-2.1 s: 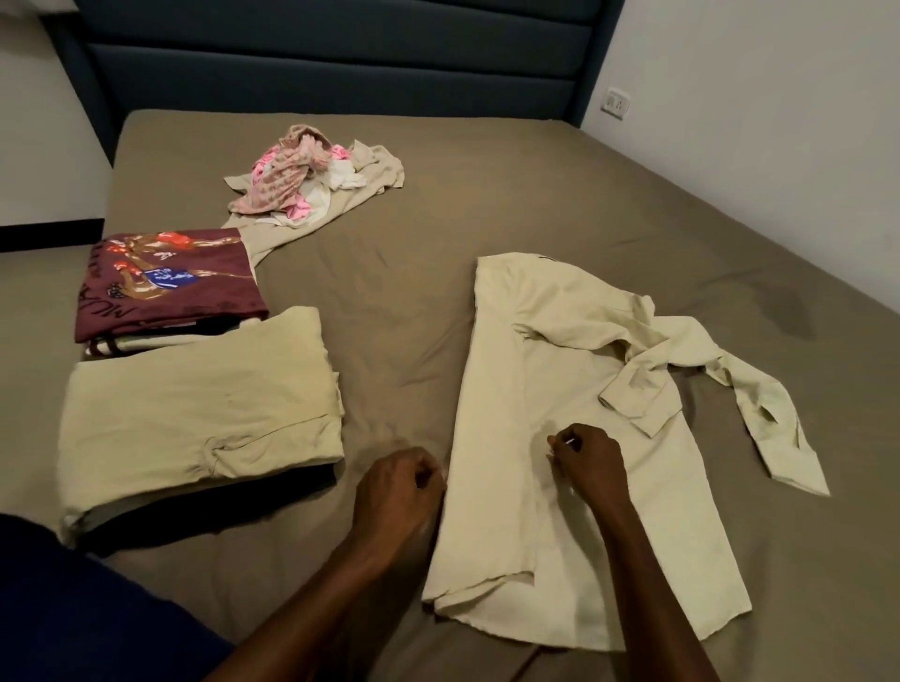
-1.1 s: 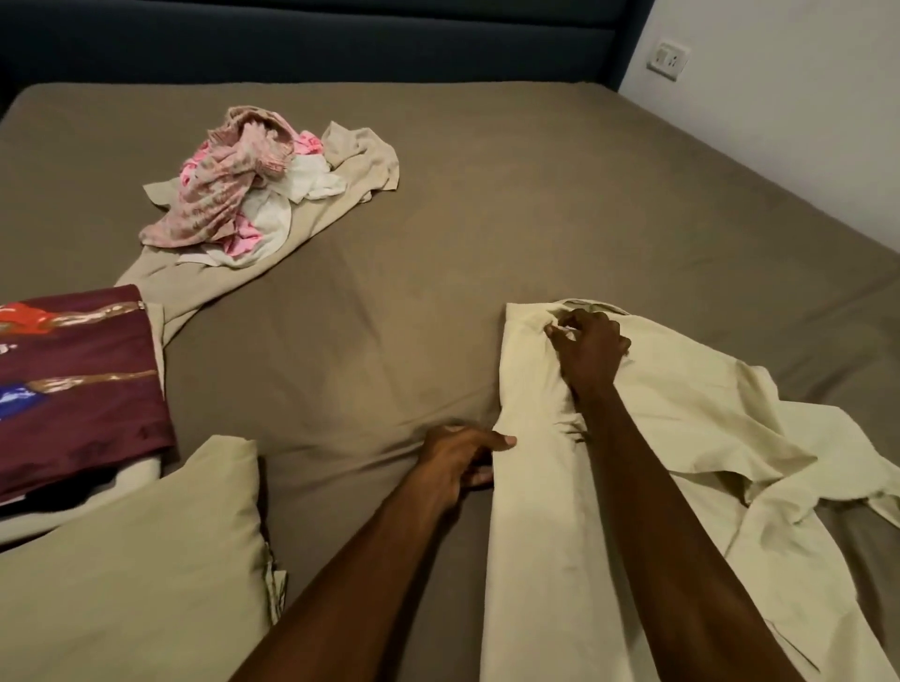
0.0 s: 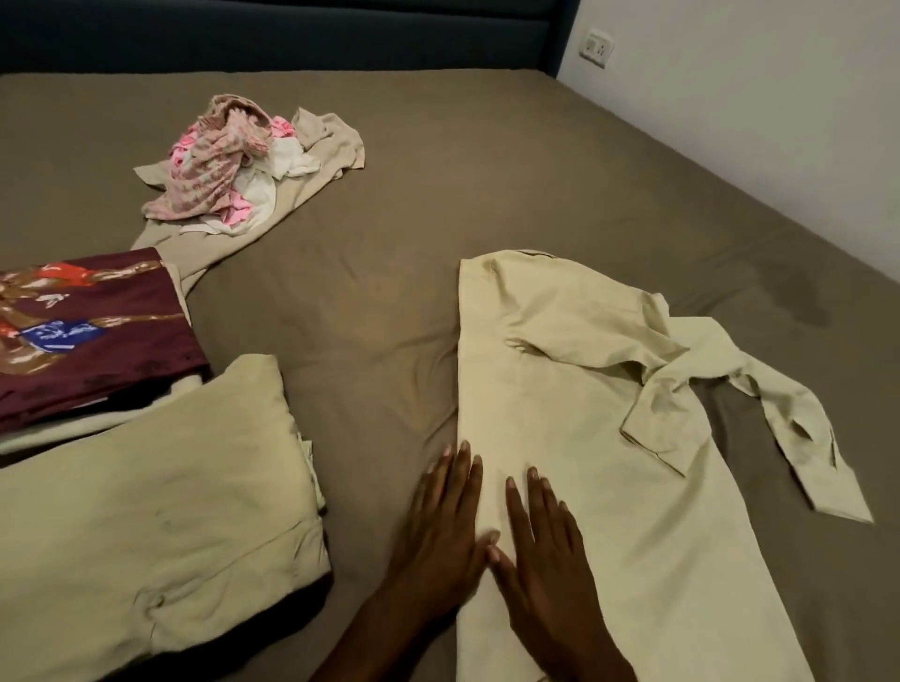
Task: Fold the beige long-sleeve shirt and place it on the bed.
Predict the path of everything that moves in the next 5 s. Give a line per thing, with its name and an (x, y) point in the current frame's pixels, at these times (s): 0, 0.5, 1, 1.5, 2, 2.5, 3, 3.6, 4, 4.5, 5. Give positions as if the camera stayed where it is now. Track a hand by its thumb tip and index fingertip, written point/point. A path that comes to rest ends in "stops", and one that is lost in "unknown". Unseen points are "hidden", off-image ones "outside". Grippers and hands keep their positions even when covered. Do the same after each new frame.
beige long-sleeve button shirt: (598, 471) (604, 507) (587, 488) (625, 536) (611, 517) (602, 503) (601, 497) (601, 504) (590, 477) (579, 436) (584, 440)
left hand: (493, 521)/(477, 460) outside/(466, 562) (477, 635)/(447, 551) (477, 515)/(478, 504) (500, 537)/(510, 524) (520, 566)/(505, 539) (518, 650)/(480, 631) (489, 635)/(453, 608) (502, 499)/(471, 428) (495, 501)/(459, 428) (486, 471)/(458, 424)
right hand: (492, 544)/(515, 482) (572, 512)/(599, 479) (657, 466)/(662, 469) (630, 471)/(621, 483) (566, 536)/(560, 552) (550, 487)/(573, 468) (549, 499)/(577, 473) (472, 497)/(497, 443) (461, 348)/(480, 324) (448, 319)/(471, 295) (572, 374)/(562, 342)

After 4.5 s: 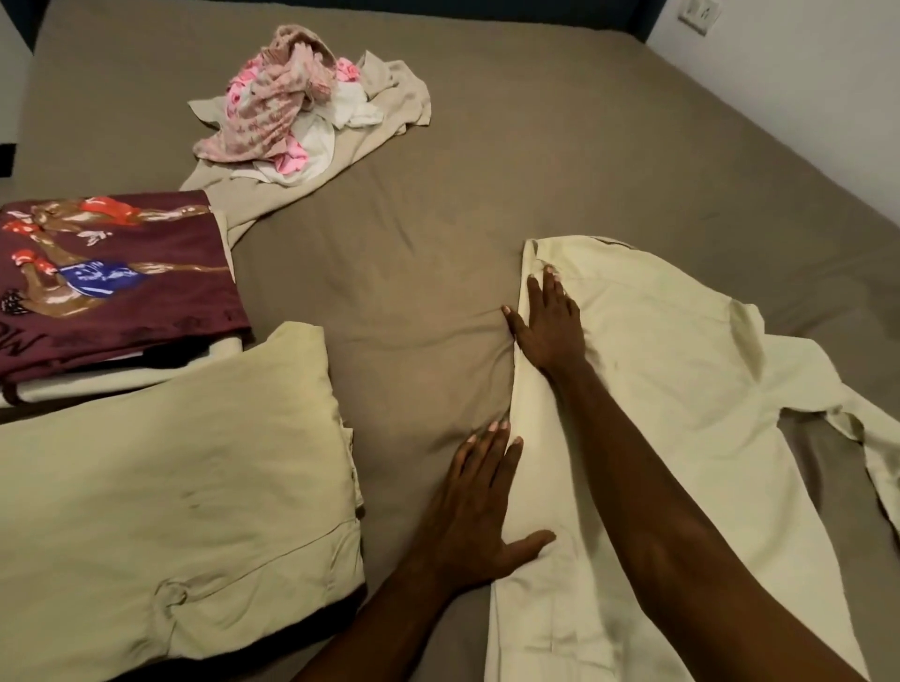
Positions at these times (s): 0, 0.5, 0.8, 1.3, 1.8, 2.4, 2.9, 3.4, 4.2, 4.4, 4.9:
beige long-sleeve button shirt: (654, 464) (662, 470) (663, 455) (649, 427) (650, 439) (680, 538) (696, 589) (652, 521) (608, 490) (622, 507) (660, 551)
left hand: (552, 526)/(517, 436) (548, 494)/(518, 432) (540, 345)/(551, 314) (533, 304)/(530, 283) (535, 309)/(525, 278) (548, 681)/(526, 528) outside/(516, 550) outside/(591, 594) outside/(692, 644) (721, 661)/(696, 616) (578, 444)/(517, 424)
right hand: (509, 307)/(537, 283) (649, 389)/(640, 350) (621, 386)/(632, 358) (616, 389)/(626, 361) (638, 398)/(631, 370) (639, 409)/(649, 393) (561, 665)/(594, 583) outside outside outside (724, 556)/(756, 554)

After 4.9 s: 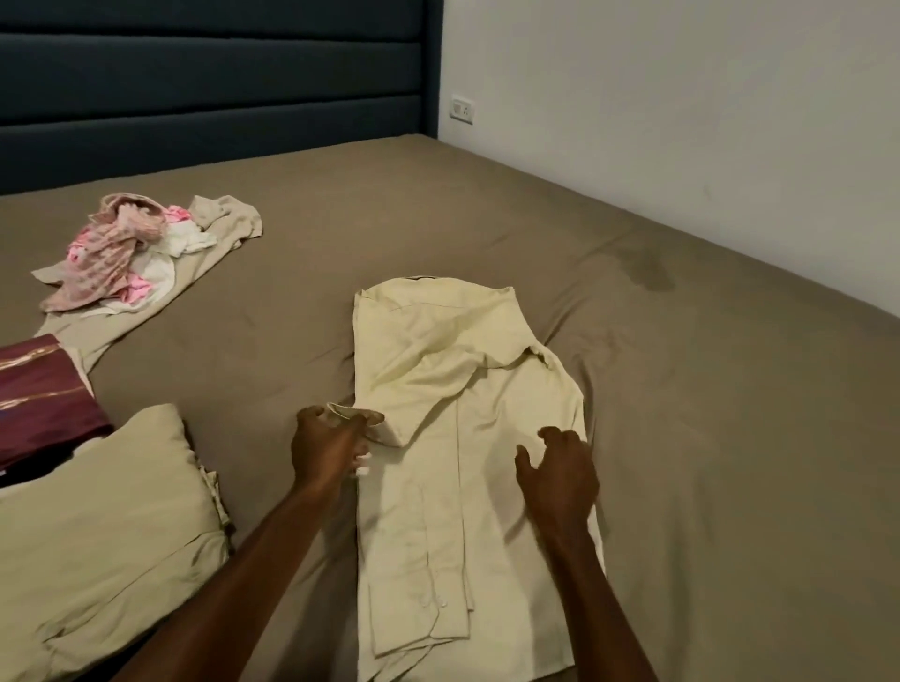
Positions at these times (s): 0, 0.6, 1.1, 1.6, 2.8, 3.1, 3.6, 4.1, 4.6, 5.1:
beige long-sleeve button shirt: (464, 464) (440, 451) (418, 446) (412, 443) (438, 453) (446, 447) (437, 409) (432, 396) (432, 410) (432, 428)
left hand: (376, 409)/(346, 418) (320, 388)/(333, 377) (264, 323)/(281, 340) (234, 296)/(256, 302) (490, 571)/(487, 491) (466, 453)/(467, 449) (480, 305)/(457, 281) (476, 294)/(457, 298) (325, 323)/(299, 319) (246, 378)/(233, 385)
right hand: (518, 454)/(539, 445) (571, 529)/(564, 508) (527, 516)/(529, 511) (468, 554)/(472, 538) (495, 466)/(510, 426) (499, 381)/(505, 385) (485, 382)/(495, 355) (483, 387)/(498, 356) (470, 399)/(494, 362) (465, 394)/(498, 357)

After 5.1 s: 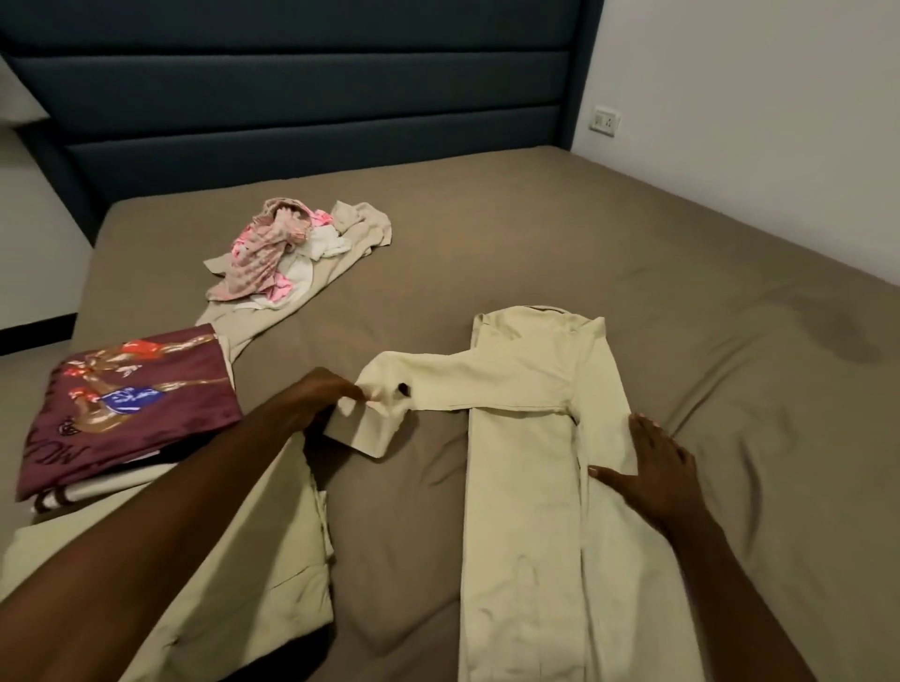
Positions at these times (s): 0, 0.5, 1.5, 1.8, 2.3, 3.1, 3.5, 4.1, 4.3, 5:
beige long-sleeve button shirt: (548, 492) (549, 513) (549, 552) (548, 572) (558, 557) (559, 556) (557, 442) (543, 525) (536, 593) (535, 667)
left hand: (365, 399)/(352, 404) (378, 393)/(375, 402) (470, 558)/(470, 502) (493, 591)/(486, 583) (473, 623)/(474, 613) (494, 667)/(532, 663) (512, 458)/(493, 479) (452, 604)/(465, 609) outside outside
right hand: (591, 461)/(634, 421) (390, 464)/(419, 435) (457, 459)/(448, 460) (593, 631)/(572, 619) outside outside/(631, 663) (629, 490)/(620, 495) (638, 623)/(629, 618) outside outside

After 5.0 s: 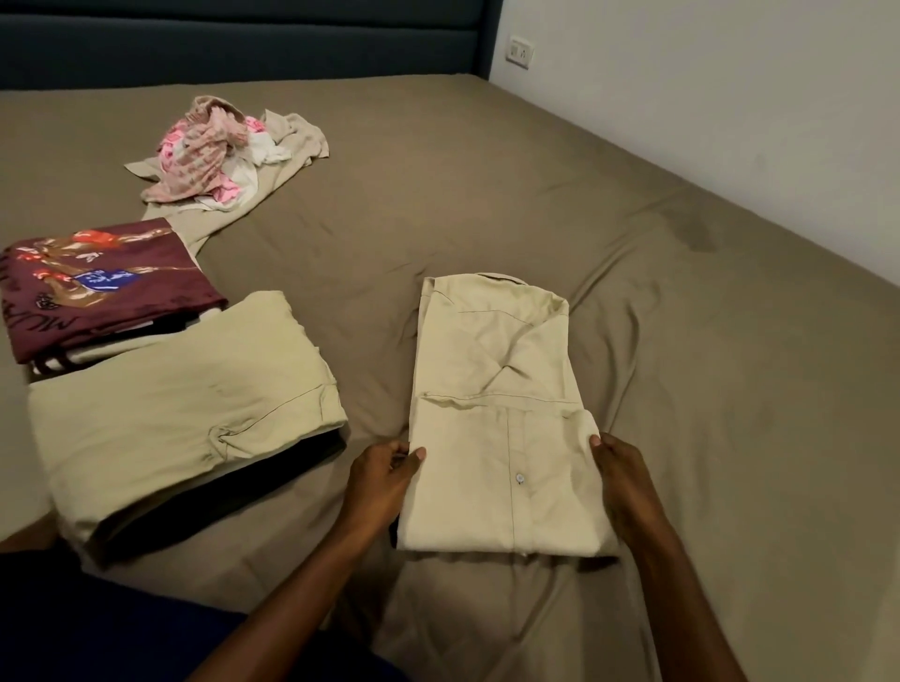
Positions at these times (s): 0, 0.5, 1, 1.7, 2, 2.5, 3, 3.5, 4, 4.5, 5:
beige long-sleeve button shirt: (502, 419) (498, 418) (499, 420) (501, 414) (495, 414) (502, 418) (502, 420) (506, 405) (502, 311) (490, 328) (480, 378)
left hand: (422, 451)/(423, 463) (412, 424)/(416, 413) (505, 381)/(486, 383) (499, 366)/(486, 371) (440, 363)/(453, 367) (386, 463)/(416, 416) (414, 480)/(423, 428) (432, 455)/(444, 440) (456, 264)/(453, 288) (426, 312)/(420, 346) (406, 361)/(387, 406)
right hand: (596, 438)/(575, 446) (573, 388)/(578, 390) (544, 324)/(548, 335) (544, 323)/(567, 321) (502, 355)/(526, 335) (605, 430)/(600, 400) (581, 469)/(574, 427) (568, 462)/(551, 444) (560, 292)/(548, 305) (551, 349)/(548, 348) (556, 396)/(545, 411)

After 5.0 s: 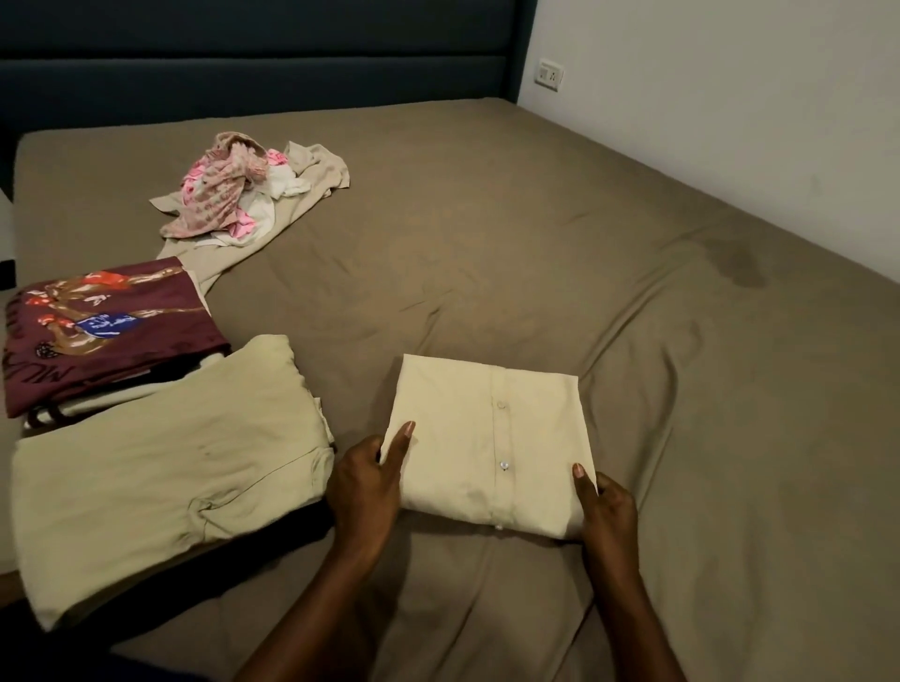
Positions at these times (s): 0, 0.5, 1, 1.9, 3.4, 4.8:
beige long-sleeve button shirt: (489, 446) (479, 485) (476, 485) (480, 485) (496, 472) (256, 353)
left hand: (406, 427)/(383, 476) (382, 479)/(367, 525) (448, 494)/(431, 439) (401, 569)/(406, 495) (449, 476)/(427, 490) (156, 369)/(165, 338)
right hand: (577, 466)/(564, 483) (586, 502)/(589, 545) (534, 490)/(560, 455) (478, 581)/(483, 505) (506, 456)/(515, 420) (329, 313)/(319, 311)

